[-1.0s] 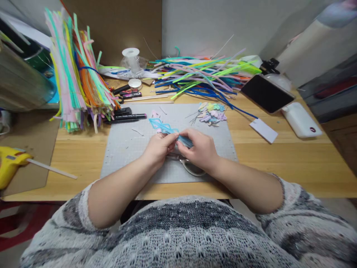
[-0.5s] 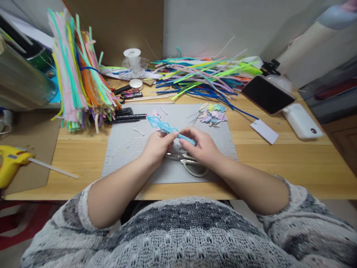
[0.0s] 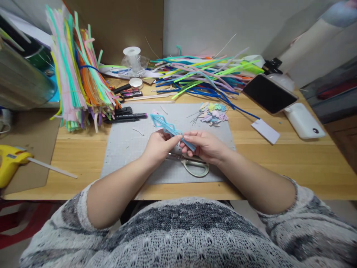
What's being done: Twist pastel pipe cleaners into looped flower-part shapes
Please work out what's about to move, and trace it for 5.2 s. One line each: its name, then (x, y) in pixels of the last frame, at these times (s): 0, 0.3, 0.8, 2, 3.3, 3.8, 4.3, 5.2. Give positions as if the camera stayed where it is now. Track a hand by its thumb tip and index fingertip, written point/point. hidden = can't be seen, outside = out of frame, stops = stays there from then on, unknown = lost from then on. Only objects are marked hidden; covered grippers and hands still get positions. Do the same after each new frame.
left hand: (184, 137)/(180, 141) (184, 138)/(181, 142) (183, 138)/(180, 144) (171, 122)/(168, 124) (181, 134)/(178, 132) (174, 127)/(171, 127) (171, 121)/(170, 124) (172, 122)/(169, 122)

